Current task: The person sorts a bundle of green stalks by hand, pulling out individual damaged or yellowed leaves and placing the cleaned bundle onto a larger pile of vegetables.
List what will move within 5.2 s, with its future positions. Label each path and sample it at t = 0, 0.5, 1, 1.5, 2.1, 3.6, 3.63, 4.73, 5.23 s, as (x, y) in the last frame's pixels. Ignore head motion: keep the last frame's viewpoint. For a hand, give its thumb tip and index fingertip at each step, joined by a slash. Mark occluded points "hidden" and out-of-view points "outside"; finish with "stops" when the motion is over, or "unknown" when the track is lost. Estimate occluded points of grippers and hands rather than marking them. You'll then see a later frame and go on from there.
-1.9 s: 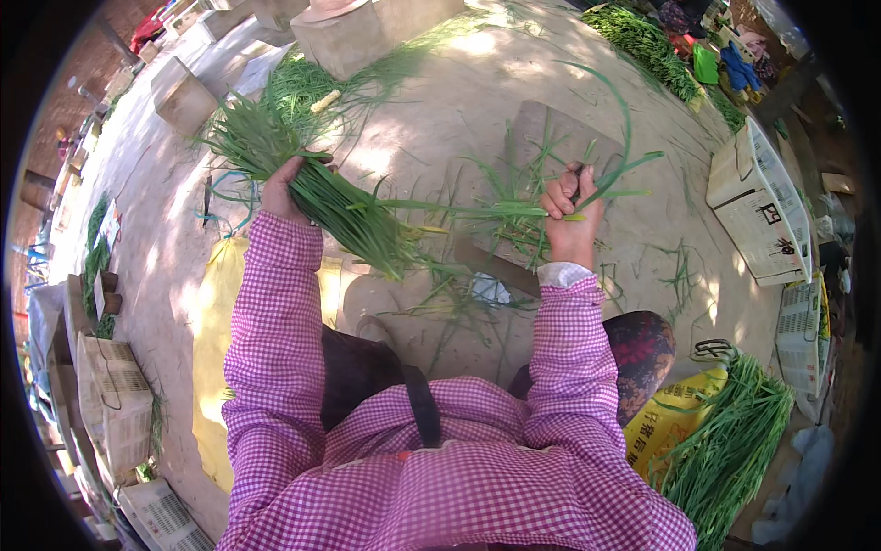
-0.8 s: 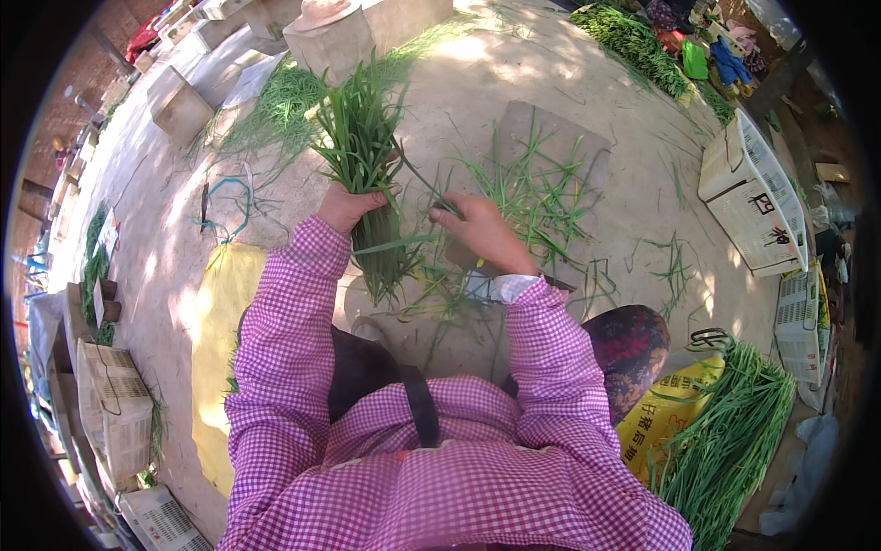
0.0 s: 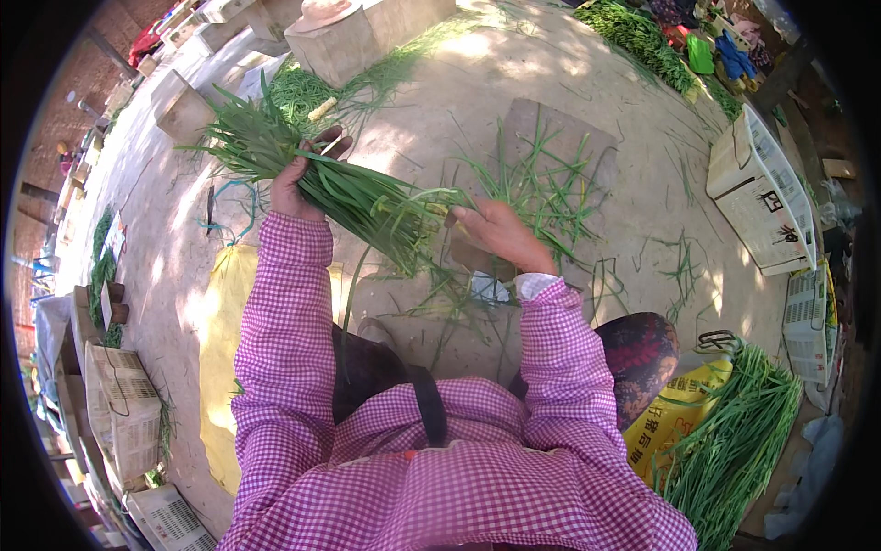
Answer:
bundle of green stalks: (330, 186) (321, 189) (336, 202) (339, 202) (378, 211) (317, 185) (307, 178) (224, 218) (239, 214)
yellowed leaf: hidden hidden hidden hidden hidden (454, 178) (484, 176) hidden hidden
left hand: (301, 143)/(316, 137) (276, 151)/(288, 148) (300, 156)/(312, 153) (297, 162)/(307, 156) (373, 180)/(399, 170) (253, 163)/(266, 156) (245, 167)/(256, 159) (175, 252)/(181, 239) (185, 229)/(190, 215)
right hand: (456, 218)/(455, 219) (498, 200)/(512, 159) (458, 200)/(459, 176) (515, 172)/(515, 163) (436, 222)/(433, 202) (468, 194)/(454, 195) (471, 192)/(459, 194) (416, 190)/(406, 188) (335, 254)/(332, 241)

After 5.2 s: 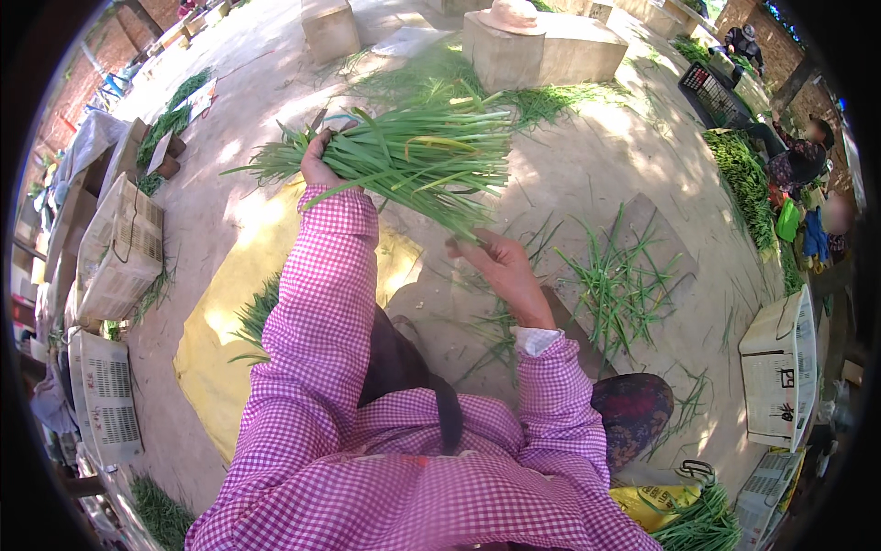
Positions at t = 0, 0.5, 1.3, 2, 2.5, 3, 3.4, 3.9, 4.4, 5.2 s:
bundle of green stalks: (385, 154) (414, 155) (383, 147) (432, 160) (448, 159) (408, 152) (380, 156) (362, 161) (382, 164) (372, 158)
left hand: (324, 133)/(335, 123) (358, 121)/(384, 117) (330, 124)/(354, 114) (383, 119)/(387, 111) (414, 119)/(411, 108) (358, 119)/(358, 108) (328, 125)/(334, 113) (317, 130)/(324, 117) (334, 130)/(344, 119) (348, 130)/(365, 123)
right hand: (472, 247)/(468, 232) (510, 226)/(496, 210) (557, 214)/(551, 196) (575, 222)/(543, 197) (558, 225)/(548, 210) (578, 249)/(576, 232) (540, 229)/(529, 225) (533, 219)/(534, 206) (501, 224)/(509, 214) (472, 238)/(472, 218)

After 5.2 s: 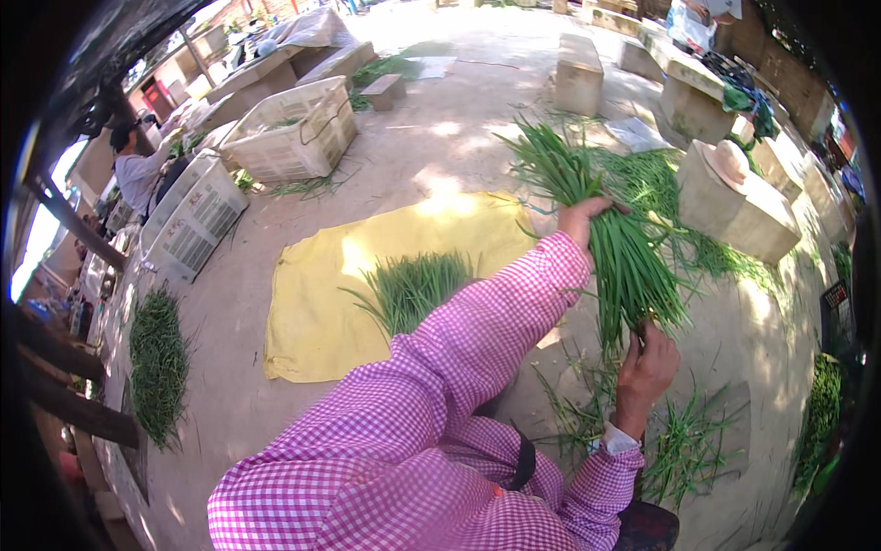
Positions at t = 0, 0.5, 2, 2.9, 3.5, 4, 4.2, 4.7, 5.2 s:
bundle of green stalks: (606, 231) (573, 205) (574, 213) (595, 222) (605, 224) (634, 242) (638, 241) (653, 249) (650, 249)
left hand: (603, 198)/(614, 201) (559, 174)/(570, 175) (547, 161)/(567, 161) (571, 168)/(579, 165) (579, 171)/(587, 166) (616, 190)/(620, 189) (620, 191)/(625, 189) (637, 200)/(649, 201) (634, 199)/(643, 199)
right hand: (635, 338)/(646, 323) (610, 345)/(613, 334) (639, 326)/(635, 325) (654, 345)/(662, 342) (708, 392)/(716, 393) (683, 367)/(672, 366) (711, 405)/(713, 404) (695, 389)/(697, 390) (660, 373)/(652, 371)

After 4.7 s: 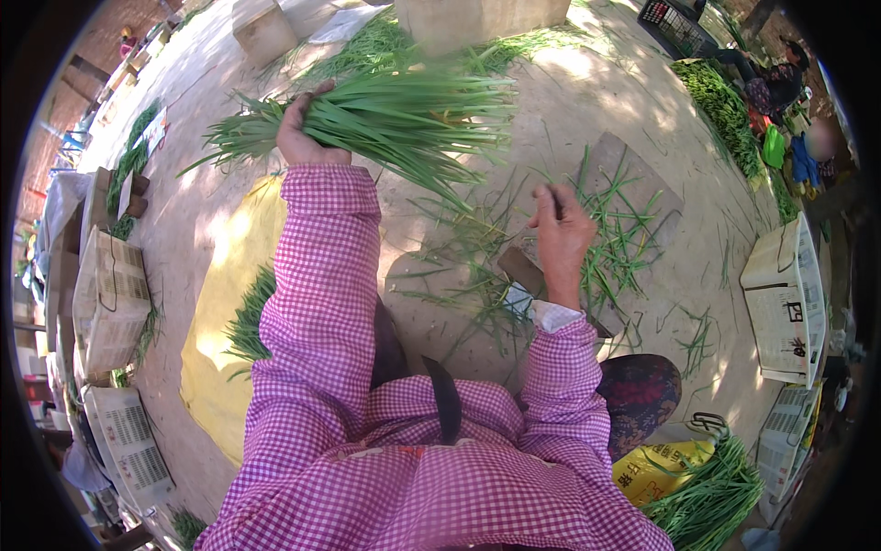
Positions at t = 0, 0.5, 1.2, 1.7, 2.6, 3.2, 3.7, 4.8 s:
bundle of green stalks: (361, 120) (360, 121) (358, 122) (405, 140) (388, 136) (356, 132) (384, 148) (378, 155)
left hand: (302, 100)/(317, 87) (299, 102)/(312, 91) (299, 98)/(316, 84) (355, 93)/(349, 80) (343, 96)/(339, 82) (301, 100)/(297, 88) (341, 106)/(339, 89) (362, 124)/(362, 100)
right hand: (533, 196)/(539, 194) (468, 222)/(463, 224) (588, 201)/(597, 197) (508, 201)/(502, 182) (519, 190)/(511, 175) (577, 198)/(571, 183) (536, 190)/(532, 177) (611, 197)/(602, 192)

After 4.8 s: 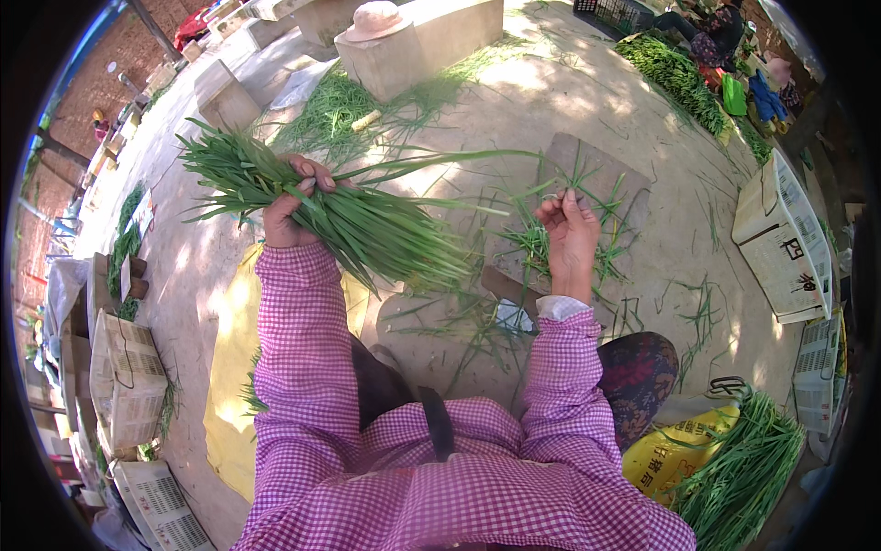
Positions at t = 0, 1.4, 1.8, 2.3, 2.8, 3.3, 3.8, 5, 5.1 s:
bundle of green stalks: (330, 211) (336, 204) (351, 204) (339, 211) (356, 217) (358, 214) (329, 197) (309, 203) (309, 204)
left hand: (311, 187)/(307, 166) (290, 173)/(293, 147) (336, 173)/(331, 166) (283, 177)/(292, 174) (295, 176)/(311, 171) (297, 184)/(308, 178) (275, 198)/(290, 182) (254, 204)/(266, 181) (252, 205)/(265, 181)
right hand: (562, 195)/(554, 192) (435, 235)/(438, 222) (457, 211)/(449, 213) (557, 191)/(545, 186) (442, 233)/(445, 207) (523, 207)/(512, 193) (482, 207)/(485, 203) (493, 232)/(483, 222) (493, 225)/(487, 214)

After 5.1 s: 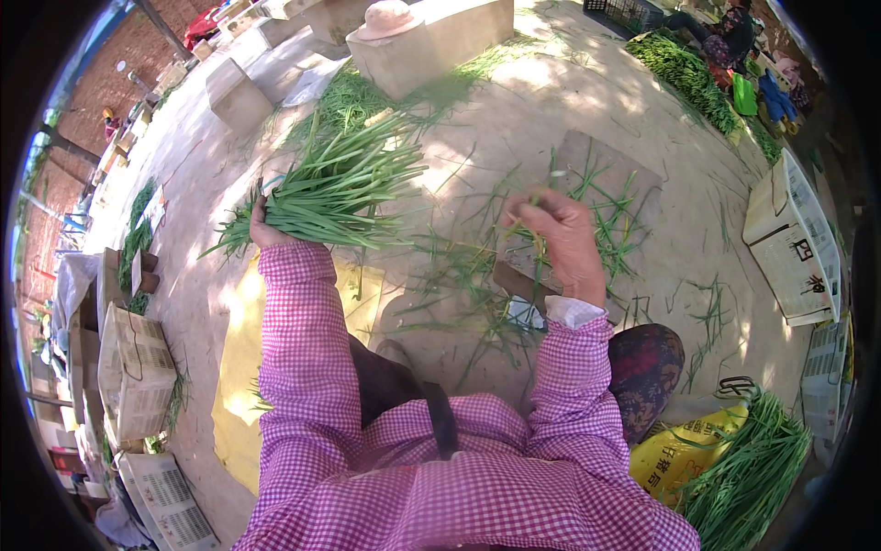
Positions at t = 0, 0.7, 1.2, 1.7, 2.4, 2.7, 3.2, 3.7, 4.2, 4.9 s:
bundle of green stalks: (324, 197) (341, 203) (339, 203) (322, 212) (324, 203) (321, 211) (317, 213) (321, 222) (456, 205) (529, 208)
left hand: (267, 197)/(279, 173) (283, 193)/(296, 173) (276, 192)/(293, 174) (254, 197)/(265, 191) (265, 204)/(276, 185) (266, 197)/(283, 179) (252, 202)/(260, 190) (279, 186)/(291, 181) (497, 178)/(476, 143) (425, 234)/(467, 243)
right hand: (506, 217)/(501, 207) (423, 227)/(416, 219) (426, 216)/(415, 217) (406, 255)/(400, 253) (423, 221)/(412, 222) (493, 195)/(478, 202) (483, 250)/(476, 229) (452, 246)/(475, 168) (429, 238)/(430, 209) (533, 213)/(507, 184)

